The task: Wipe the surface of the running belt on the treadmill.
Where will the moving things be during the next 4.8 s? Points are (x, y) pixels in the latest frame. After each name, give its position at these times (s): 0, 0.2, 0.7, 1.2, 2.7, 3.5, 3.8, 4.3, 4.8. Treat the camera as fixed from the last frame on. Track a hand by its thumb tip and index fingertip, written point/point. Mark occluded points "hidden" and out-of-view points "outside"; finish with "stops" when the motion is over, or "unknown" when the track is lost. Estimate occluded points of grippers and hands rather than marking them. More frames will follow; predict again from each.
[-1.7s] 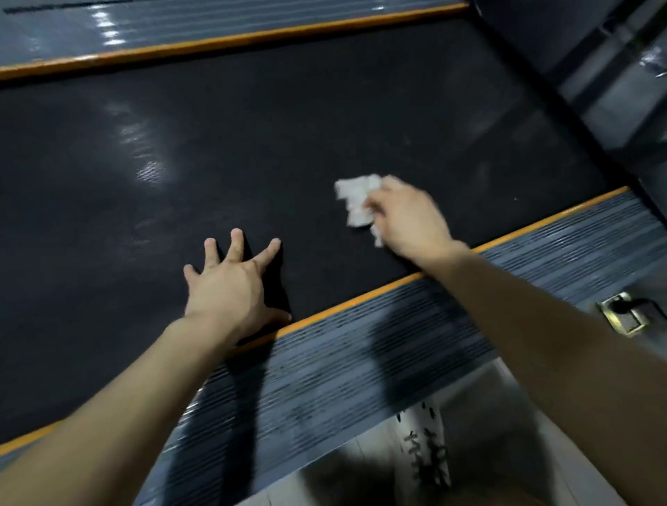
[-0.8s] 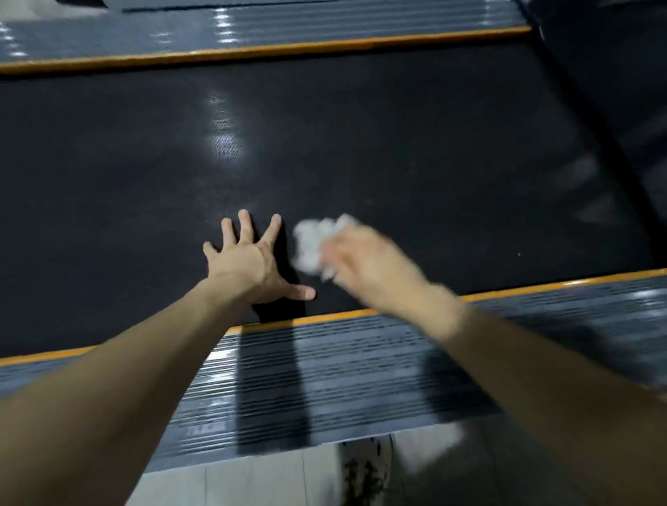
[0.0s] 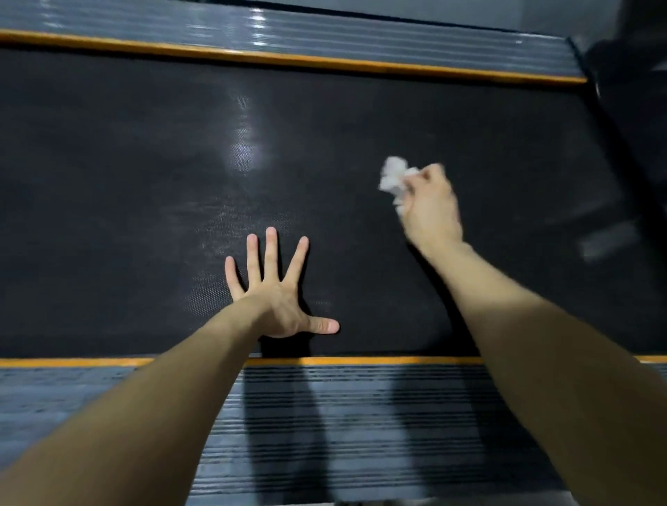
crumpled white wet wipe: (399, 180) (331, 251) (409, 176) (506, 195) (469, 307) (463, 286) (491, 235) (548, 182) (553, 208)
left hand: (346, 327)/(303, 238) (345, 329)/(302, 240) (346, 327)/(302, 238) (348, 326)/(303, 237) (445, 349)/(417, 240) (442, 343)/(419, 236) stops
right hand: (405, 193)/(407, 187) (351, 266)/(331, 251) (414, 193)/(411, 184) (509, 209)/(508, 201) (500, 327)/(488, 321) (478, 298)/(474, 264) (507, 258)/(500, 251) (544, 200)/(550, 184) (556, 221)/(557, 228)

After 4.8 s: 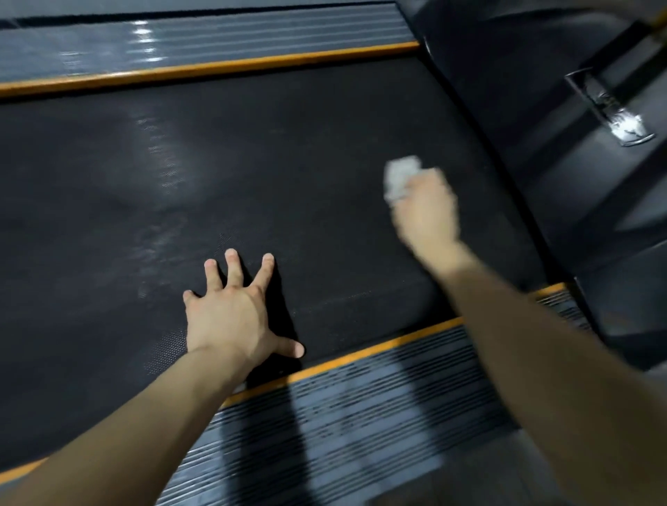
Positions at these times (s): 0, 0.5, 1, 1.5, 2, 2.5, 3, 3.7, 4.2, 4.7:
crumpled white wet wipe: (402, 178) (320, 236) (350, 286) (472, 259) (510, 234) (354, 211) (296, 221) outside outside outside
left hand: (314, 348)/(272, 242) (316, 350)/(271, 243) (308, 353)/(336, 249) (313, 352)/(338, 247) (310, 350)/(338, 246) (313, 347)/(340, 246) (315, 350)/(321, 261) outside outside outside
right hand: (408, 191)/(413, 197) (347, 251)/(331, 242) (372, 306)/(360, 299) (490, 284)/(477, 269) (521, 265)/(516, 243) (381, 225)/(364, 219) (314, 238)/(305, 229) outside outside outside

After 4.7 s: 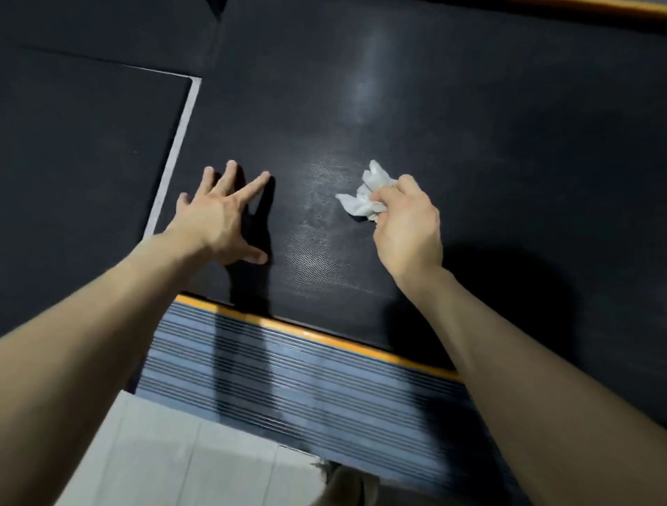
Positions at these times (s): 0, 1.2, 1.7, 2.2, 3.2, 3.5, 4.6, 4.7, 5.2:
crumpled white wet wipe: (367, 194) (185, 195) outside hidden hidden hidden hidden outside (526, 44)
left hand: (273, 262)/(269, 168) outside/(4, 137) outside unknown
right hand: (389, 215)/(374, 186) (193, 256)/(214, 184) outside unknown

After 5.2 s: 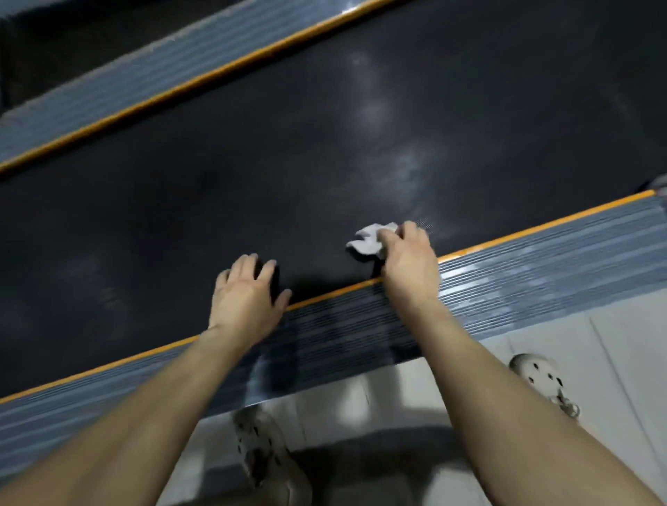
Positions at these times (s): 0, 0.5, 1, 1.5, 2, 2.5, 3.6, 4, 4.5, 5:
crumpled white wet wipe: (371, 240) (327, 240) (288, 268) (260, 289) (208, 301) (189, 314) (153, 333) (142, 336) (140, 295) (137, 236)
left hand: (288, 292)/(269, 268) (243, 316)/(243, 291) (204, 327)/(201, 308) (200, 335)/(204, 317) (200, 334)/(203, 315) (195, 343)/(201, 321) (151, 357)/(139, 317) (144, 357)/(134, 319) (85, 357)/(88, 337) (89, 357)/(90, 338)
right hand: (395, 252)/(387, 241) (347, 246)/(336, 237) (296, 271)/(305, 264) (281, 288)/(278, 298) (220, 304)/(220, 304) (202, 314)/(195, 304) (165, 333)/(154, 327) (154, 333)/(145, 333) (147, 292)/(145, 282) (145, 239)/(151, 232)

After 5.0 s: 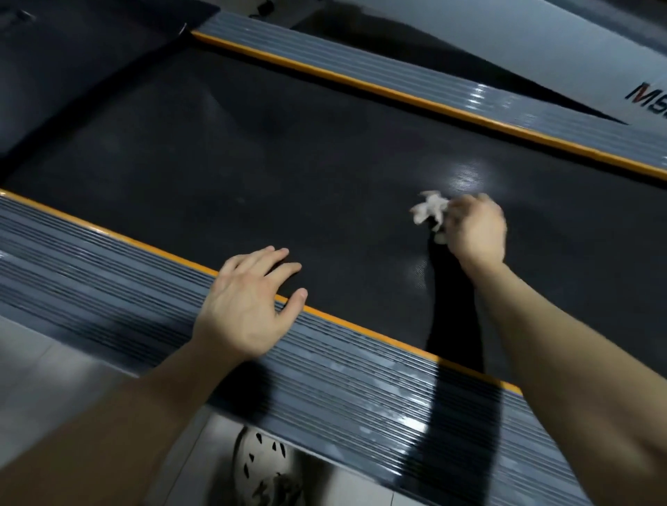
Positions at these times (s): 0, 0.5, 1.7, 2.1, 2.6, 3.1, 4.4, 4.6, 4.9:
crumpled white wet wipe: (431, 212) (416, 196) (297, 271) (254, 266) (326, 184) (296, 196) (167, 237) (249, 146) (235, 151)
left hand: (301, 289)/(296, 267) (291, 289)/(288, 267) (187, 264)/(200, 246) (187, 262)/(195, 240) (189, 261)/(195, 238) (190, 260)/(195, 239) (122, 228)/(126, 217) stops
right hand: (446, 222)/(446, 219) (430, 203)/(430, 206) (319, 271)/(314, 265) (277, 270)/(263, 262) (342, 184)/(345, 185) (298, 215)/(306, 206) (187, 238)/(168, 234) (257, 162)/(261, 159) (252, 162)/(253, 160)

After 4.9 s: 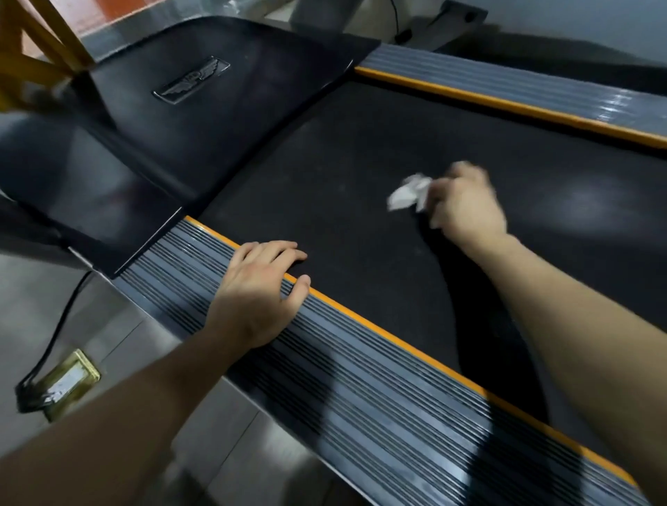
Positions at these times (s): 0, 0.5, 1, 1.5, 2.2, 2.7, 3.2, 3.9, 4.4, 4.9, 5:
crumpled white wet wipe: (412, 194) (409, 248) (390, 233) (378, 184) (295, 204) (261, 211) (244, 217) (374, 277) (571, 367) (622, 415) (649, 417)
left hand: (303, 275)/(302, 256) (301, 276)/(300, 257) (305, 275)/(303, 256) (304, 275)/(294, 246) (241, 244)/(223, 228) (233, 243)/(208, 236) (227, 244)/(207, 235) (224, 241)/(203, 244) (447, 462)/(372, 311) (467, 479)/(379, 315) (467, 482)/(382, 318)
right hand: (431, 208)/(429, 204) (424, 262)/(415, 257) (411, 239)/(407, 238) (387, 199)/(386, 195) (315, 204)/(310, 208) (274, 210)/(272, 215) (264, 215)/(254, 213) (396, 284)/(376, 278) (597, 382)/(575, 374) outside/(637, 433) outside/(657, 424)

